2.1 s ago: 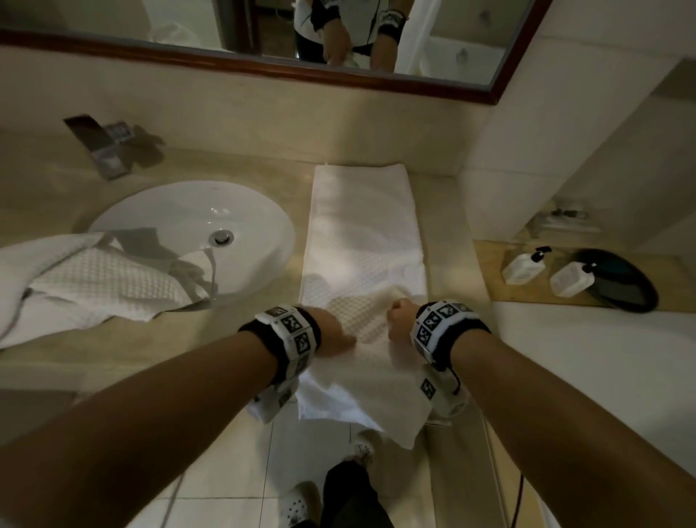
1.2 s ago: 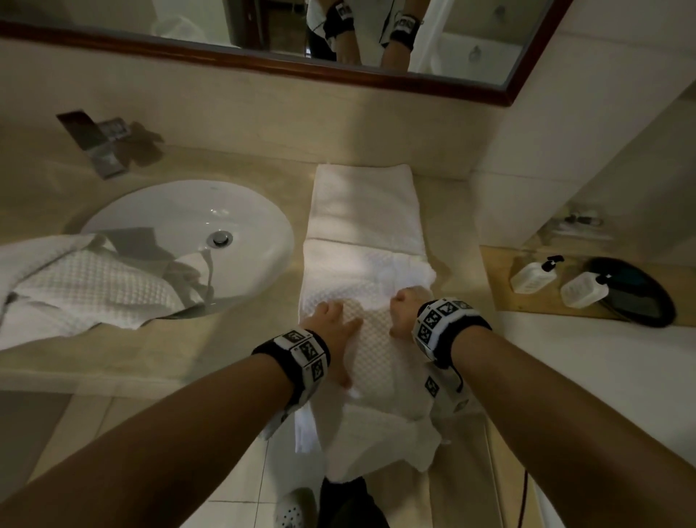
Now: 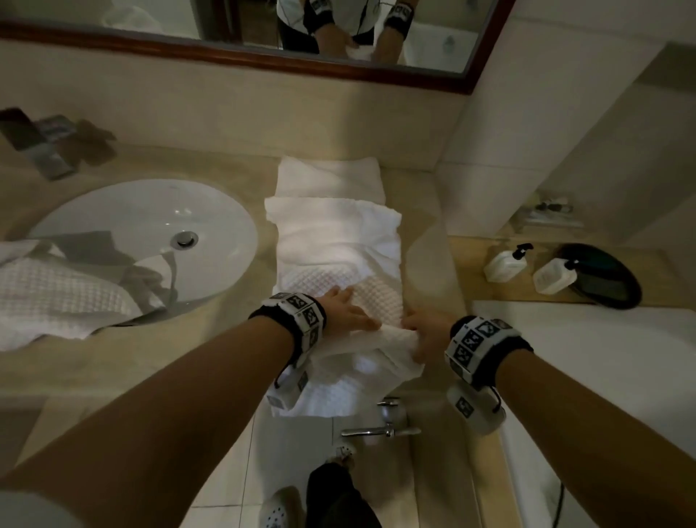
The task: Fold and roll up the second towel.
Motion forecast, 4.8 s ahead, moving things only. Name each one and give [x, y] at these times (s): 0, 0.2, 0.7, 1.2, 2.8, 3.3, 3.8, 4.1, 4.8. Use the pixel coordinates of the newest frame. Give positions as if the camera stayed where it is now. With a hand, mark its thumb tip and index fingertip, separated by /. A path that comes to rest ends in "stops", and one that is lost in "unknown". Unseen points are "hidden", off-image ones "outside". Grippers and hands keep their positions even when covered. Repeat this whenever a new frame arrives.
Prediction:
white waffle-textured towel: [339, 278] [337, 278] [328, 282] [325, 281] [322, 295] [320, 295] [321, 290] [316, 291] [314, 298]
left hand: [365, 326]/[370, 310] [368, 314]/[351, 297] [350, 316]/[340, 297] [360, 308]/[331, 285] [358, 449]/[322, 375] [367, 406]/[340, 362] [268, 384]/[282, 362] [284, 375]/[275, 363] [246, 398]/[254, 384]
right hand: [410, 360]/[404, 340] [411, 384]/[406, 363] [419, 364]/[406, 345] [366, 388]/[372, 367] [395, 358]/[393, 353] [387, 348]/[389, 356] [394, 359]/[398, 369] [363, 370]/[385, 331] [369, 389]/[358, 381]

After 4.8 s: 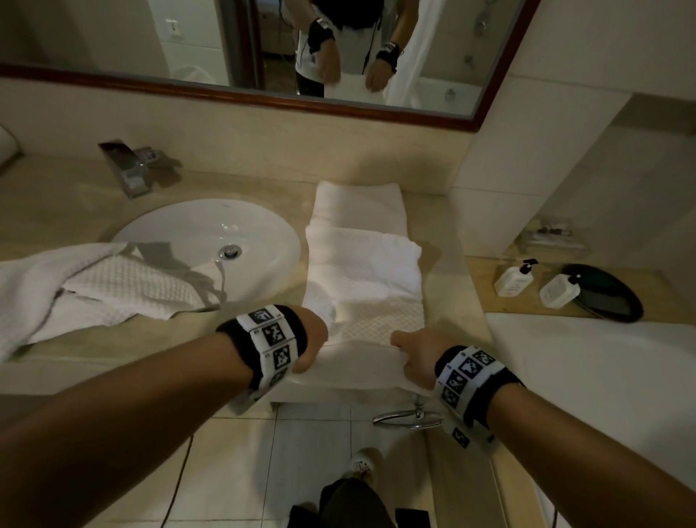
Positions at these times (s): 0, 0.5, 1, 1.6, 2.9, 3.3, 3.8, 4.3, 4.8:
left hand: [307, 363]/[313, 353] [346, 350]/[352, 350] [339, 328]/[343, 335] [341, 327]/[349, 336] [359, 360]/[358, 336] [358, 382]/[360, 355] [350, 385]/[358, 352] [349, 383]/[362, 337] [362, 375]/[370, 330]
right hand: [408, 358]/[398, 353] [420, 399]/[410, 366] [402, 342]/[409, 329] [365, 373]/[374, 301] [372, 373]/[388, 353] [392, 380]/[391, 323] [399, 380]/[389, 338] [381, 370]/[379, 344] [380, 364]/[377, 332]

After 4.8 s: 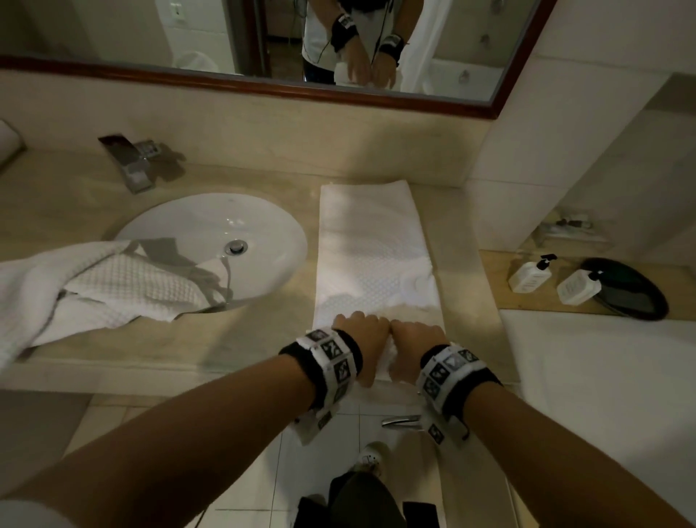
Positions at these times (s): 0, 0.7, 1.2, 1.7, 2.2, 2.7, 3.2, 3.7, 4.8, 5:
white waffle-textured towel: [376, 283] [375, 281] [374, 290] [379, 290] [383, 288] [383, 295] [384, 279] [382, 267] [390, 277] [386, 270]
left hand: [370, 383]/[380, 334] [376, 364]/[386, 317] [370, 372]/[373, 347] [377, 363]/[383, 327] [382, 374]/[398, 307] [385, 371]/[387, 342] [382, 340]/[385, 304] [386, 326]/[383, 275] [400, 300]/[390, 281] [395, 305]/[380, 259]
right hand: [390, 370]/[386, 336] [395, 350]/[395, 315] [391, 372]/[387, 320] [393, 362]/[391, 323] [405, 357]/[405, 315] [391, 370]/[391, 306] [395, 339]/[395, 285] [400, 320]/[391, 281] [407, 306]/[389, 267] [404, 297]/[382, 259]

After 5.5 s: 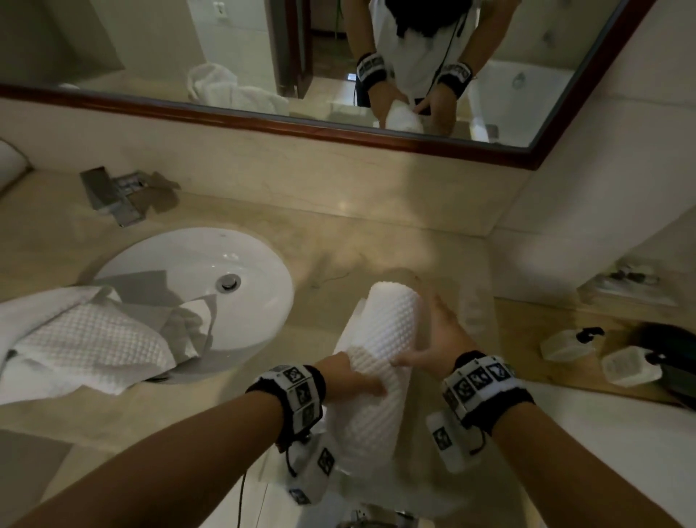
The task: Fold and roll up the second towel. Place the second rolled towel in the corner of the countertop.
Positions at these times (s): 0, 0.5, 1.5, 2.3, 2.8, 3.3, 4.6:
white waffle-textured towel: [375, 370] [378, 370] [224, 358] [66, 266] [48, 227] [48, 211] [32, 190]
white waffle-textured towel: [87, 341] [87, 341] [87, 341] [87, 341] [87, 341] hidden [55, 351]
left hand: [390, 387]/[361, 364] [398, 383]/[371, 357] [182, 382]/[200, 330] outside/[4, 227] outside outside/[10, 186] [29, 283]/[51, 256]
right hand: [384, 357]/[432, 297] [387, 346]/[401, 348] [172, 350]/[195, 348] outside/[27, 243] outside/[13, 214] outside/[14, 191] [29, 266]/[50, 260]

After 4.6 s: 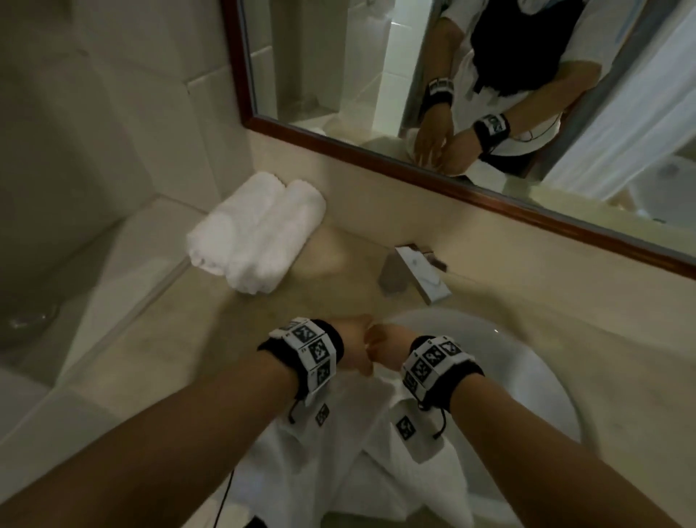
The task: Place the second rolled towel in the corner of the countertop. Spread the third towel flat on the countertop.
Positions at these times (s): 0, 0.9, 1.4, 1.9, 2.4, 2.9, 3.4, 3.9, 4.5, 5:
white waffle-textured towel: [353, 441] outside outside outside outside outside outside outside outside outside
left hand: [370, 373]/[367, 335] [449, 494]/[446, 438] outside/[669, 485] outside/[689, 525] outside outside outside outside/[687, 437] outside [650, 431]/[615, 403]
right hand: [366, 350]/[365, 339] [457, 512]/[455, 474] outside outside outside outside outside outside outside outside

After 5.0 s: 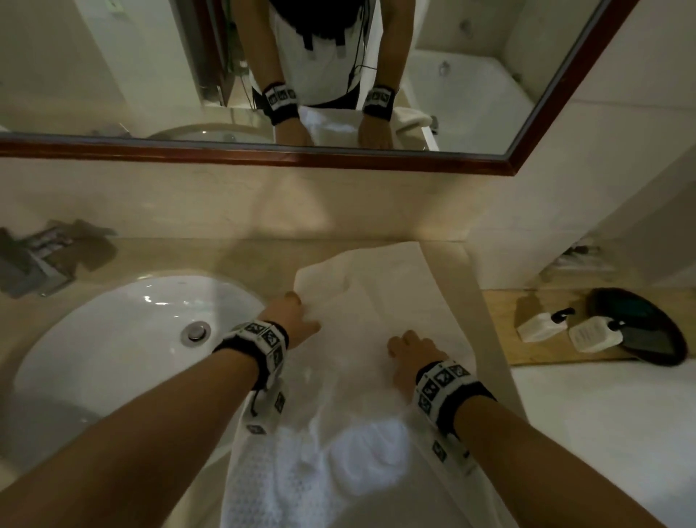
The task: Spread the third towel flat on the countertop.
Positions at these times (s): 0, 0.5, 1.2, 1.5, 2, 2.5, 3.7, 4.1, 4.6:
white waffle-textured towel: [364, 392] [385, 394] [362, 382] [371, 374] [388, 389] [389, 417] [400, 426] [407, 422] [408, 428]
left hand: [316, 320]/[299, 306] [356, 364]/[351, 334] [336, 381]/[343, 313] [333, 353]/[351, 294] [368, 357]/[363, 313] [373, 444]/[372, 385] [409, 516]/[410, 469] outside/[305, 503] outside
right hand: [398, 370]/[393, 350] [408, 360]/[409, 344] [400, 354]/[418, 322] [397, 350]/[421, 319] [434, 364]/[433, 327] [435, 408]/[436, 369] [501, 441]/[508, 404] [405, 507]/[397, 481] outside/[388, 485]

